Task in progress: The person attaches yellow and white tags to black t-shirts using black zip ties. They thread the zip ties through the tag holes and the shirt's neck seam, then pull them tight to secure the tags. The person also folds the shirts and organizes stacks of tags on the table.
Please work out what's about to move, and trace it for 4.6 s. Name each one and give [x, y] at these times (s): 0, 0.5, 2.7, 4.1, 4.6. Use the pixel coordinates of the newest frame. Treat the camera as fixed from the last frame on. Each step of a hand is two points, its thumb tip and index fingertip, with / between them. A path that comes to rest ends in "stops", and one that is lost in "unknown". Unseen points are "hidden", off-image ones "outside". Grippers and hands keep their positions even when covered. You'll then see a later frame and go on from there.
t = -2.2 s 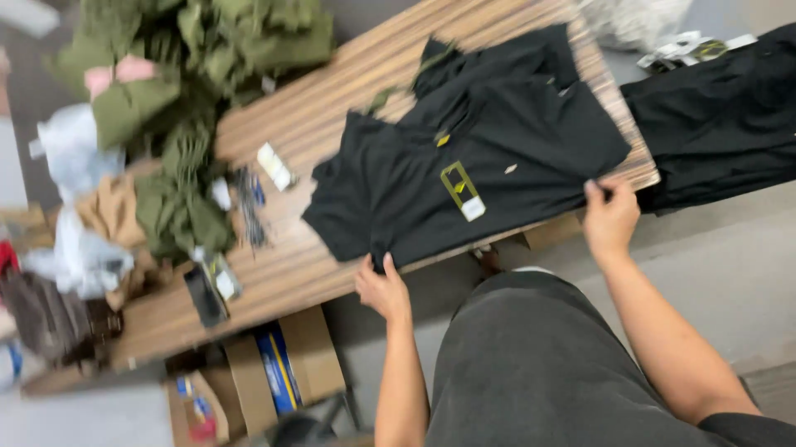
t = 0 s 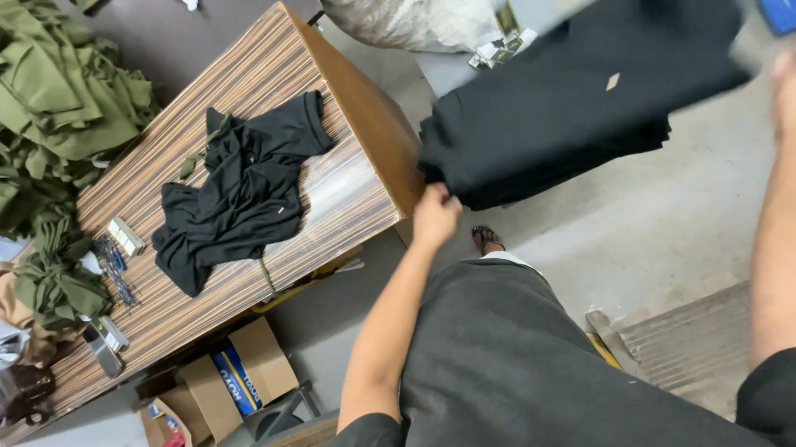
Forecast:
black t-shirt: [239, 192] [239, 192] [179, 264] [313, 224] [297, 231]
left hand: [455, 200]/[447, 190] [459, 230]/[456, 224] [44, 274]/[22, 272] [259, 216]/[232, 195] [226, 244]/[200, 229]
right hand: [795, 44]/[777, 63] [625, 163]/[634, 156] unknown

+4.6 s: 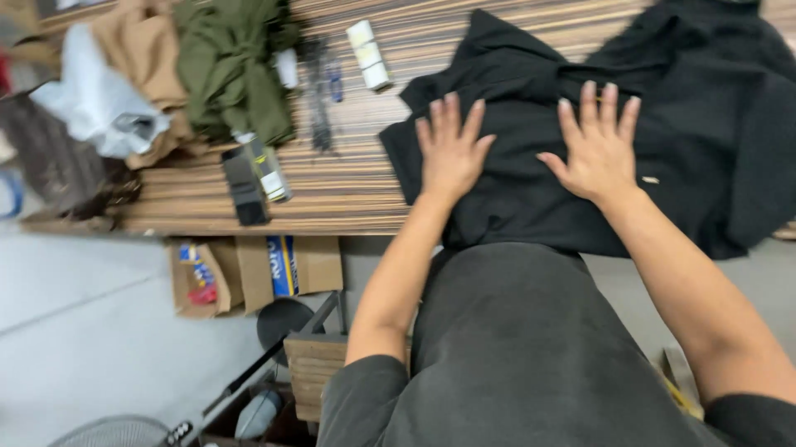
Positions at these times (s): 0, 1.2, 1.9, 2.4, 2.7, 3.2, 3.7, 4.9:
black and yellow hang tag: [265, 169] [265, 169] [265, 169] [265, 169] [265, 169] [263, 162] [266, 163] [470, 179]
left hand: [495, 139]/[482, 102] [494, 142]/[476, 101] [437, 130]/[435, 122] [409, 141]/[411, 153] [408, 146]/[407, 153] [283, 174]/[258, 176] [279, 187]/[265, 188] [393, 68]/[366, 68]
right hand: [540, 156]/[563, 99] [481, 171]/[487, 121] [590, 122]/[563, 140] [585, 116]/[582, 148] [573, 119]/[568, 154] [426, 181]/[434, 139] [428, 177]/[434, 135] [460, 159]/[454, 154]

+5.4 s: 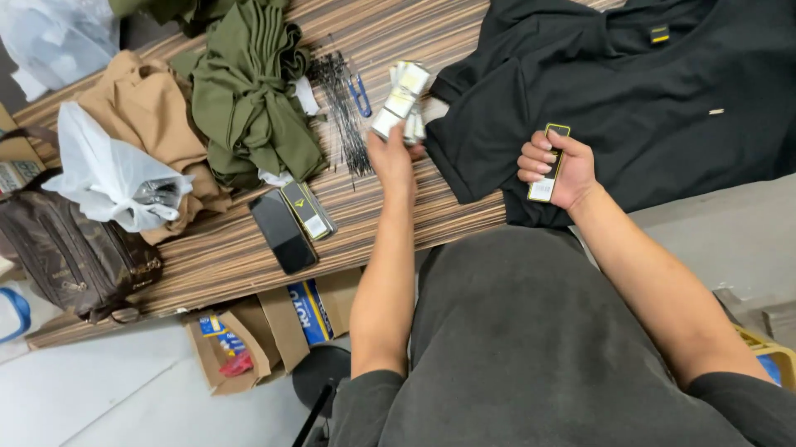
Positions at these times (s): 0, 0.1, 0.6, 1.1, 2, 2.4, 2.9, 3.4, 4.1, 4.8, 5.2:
black and yellow hang tag: [549, 163] [540, 160] [523, 178] [529, 178] [542, 173] [561, 157] [556, 167] [547, 175] [543, 162] [628, 190] [634, 183]
white tag stack with yellowish top: [400, 99] [434, 117] [504, 147] [509, 147] [524, 141] [541, 128] [532, 142] [526, 146] [405, 96] [368, 54] [373, 65]
small stack of white tags: hidden hidden hidden hidden [472, 172] [412, 172] [443, 161] [472, 205] [404, 87] [389, 57] [394, 58]
left hand: [403, 124]/[397, 125] [427, 140]/[423, 137] [495, 178]/[487, 157] [495, 185]/[478, 154] [448, 173]/[451, 163] [403, 187]/[404, 178] [424, 175]/[426, 170] [448, 202]/[451, 198] [391, 107]/[390, 111] [395, 81]/[371, 75] [409, 87]/[397, 87]
right hand: [550, 135]/[548, 145] [541, 140]/[531, 137] [519, 162]/[504, 107] [533, 146]/[524, 110] [547, 137]/[544, 107] [559, 130]/[556, 96] [550, 138]/[543, 106] [552, 138]/[541, 114] [518, 144]/[517, 121] [607, 161]/[598, 154] [608, 157]/[599, 152]

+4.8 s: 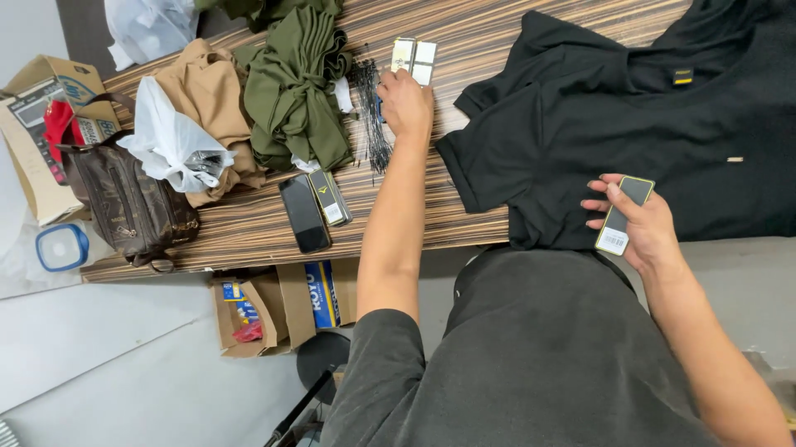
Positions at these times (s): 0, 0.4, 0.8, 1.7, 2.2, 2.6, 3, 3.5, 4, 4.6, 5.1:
black and yellow hang tag: [624, 215] [630, 208] [626, 199] [604, 175] [616, 172] [616, 174] [615, 173] [609, 174] [605, 173] [603, 171] [625, 179]
small stack of white tags: [423, 63] [426, 65] [432, 72] [586, 149] [594, 149] [592, 152] [590, 150] [586, 153] [578, 152] [469, 82] [435, 60]
left hand: [426, 86]/[404, 78] [437, 93]/[426, 91] [444, 98]/[431, 88] [574, 187]/[549, 166] [580, 190]/[561, 164] [583, 191]/[560, 160] [578, 188]/[559, 160] [565, 183]/[557, 162] [568, 187]/[550, 162] [478, 113]/[460, 106] [417, 88]/[423, 87]
right hand: [608, 185]/[603, 177] [609, 181]/[604, 175] [603, 172]/[598, 169] [582, 172]/[566, 131] [586, 170]/[573, 137] [586, 174]/[573, 140] [578, 168]/[571, 136] [574, 166]/[568, 143] [569, 164]/[562, 143] [573, 153]/[564, 134] [603, 148]/[585, 149]

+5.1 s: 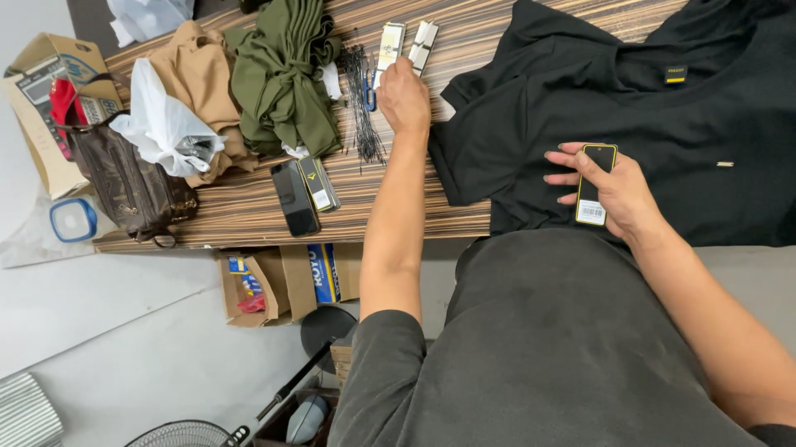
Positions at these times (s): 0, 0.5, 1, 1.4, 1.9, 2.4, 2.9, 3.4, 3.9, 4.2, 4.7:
black and yellow hang tag: [596, 184] [582, 185] [563, 183] [571, 191] [580, 195] [611, 202] [675, 189] [736, 186] [727, 195] [746, 192] [725, 193]
single white tag: hidden [471, 112] [536, 184] [565, 195] [581, 200] [596, 205] [656, 193] [711, 190] [709, 213] [726, 207] [743, 216]
black zip tie: hidden hidden hidden hidden hidden hidden [347, 148] [570, 77] [715, 160] [732, 162] [701, 205]
left hand: [404, 77]/[409, 75] [444, 122]/[442, 118] [514, 162]/[511, 158] [344, 126]/[341, 122] [345, 133]/[336, 128] [315, 148]/[316, 143] [325, 150]/[330, 143] [607, 147]/[607, 144] [711, 159]/[697, 153] [742, 159]/[735, 154] [749, 159]/[754, 160]
right hand: [574, 152]/[561, 149] [592, 151]/[587, 155] [560, 160]/[560, 145] [567, 156]/[561, 156] [575, 173]/[582, 164] [613, 177]/[615, 176] [680, 162]/[682, 166] [739, 171]/[733, 158] [728, 182]/[730, 163] [724, 184]/[731, 162] [699, 190]/[709, 164]

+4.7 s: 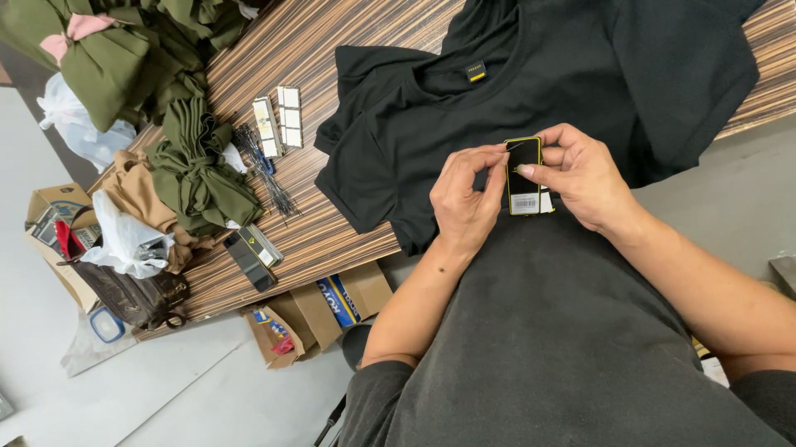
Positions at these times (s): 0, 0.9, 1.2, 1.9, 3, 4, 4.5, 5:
black and yellow hang tag: [524, 176] [523, 180] [517, 182] [528, 187] [514, 181] [524, 179] [508, 171] [500, 142]
single white tag: [545, 192] [538, 174] [538, 179] [528, 170] [511, 167] [524, 170] [529, 171] [520, 142]
black zip tie: [479, 205] [495, 209] [461, 224] [450, 242] [473, 223] [510, 141] [484, 133] [472, 113]
left hand: [505, 153]/[502, 156] [502, 159]/[503, 164] [504, 154]/[495, 159] [500, 174]/[494, 179] [499, 177]/[493, 185] [501, 159]/[497, 149] [497, 137]/[491, 129] [452, 116]/[444, 110]
right hand: [524, 171]/[526, 144] [519, 178]/[526, 154] [518, 179]/[524, 157] [529, 170]/[520, 155] [523, 184]/[512, 142] [537, 152]/[544, 98] [502, 118]/[500, 114] [494, 104]/[493, 95]

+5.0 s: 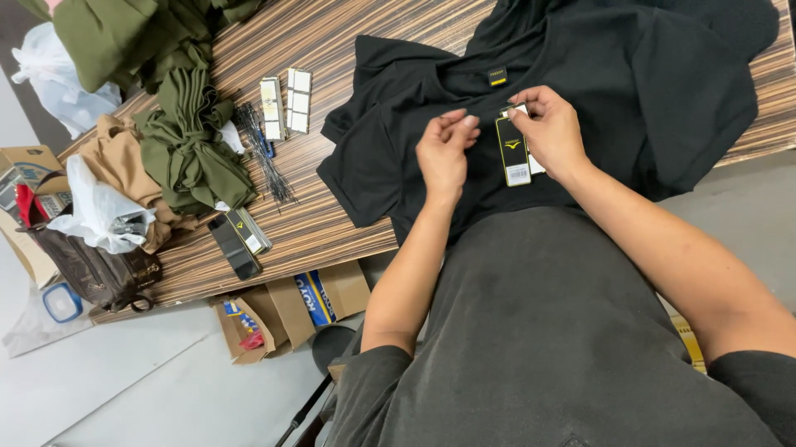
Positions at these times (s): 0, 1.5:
single white tag: [532, 151] [507, 160]
black zip tie: [489, 118] [494, 94]
left hand: [470, 119]/[462, 112] [481, 95]/[482, 102]
right hand: [512, 112]/[512, 103] [511, 84]/[518, 90]

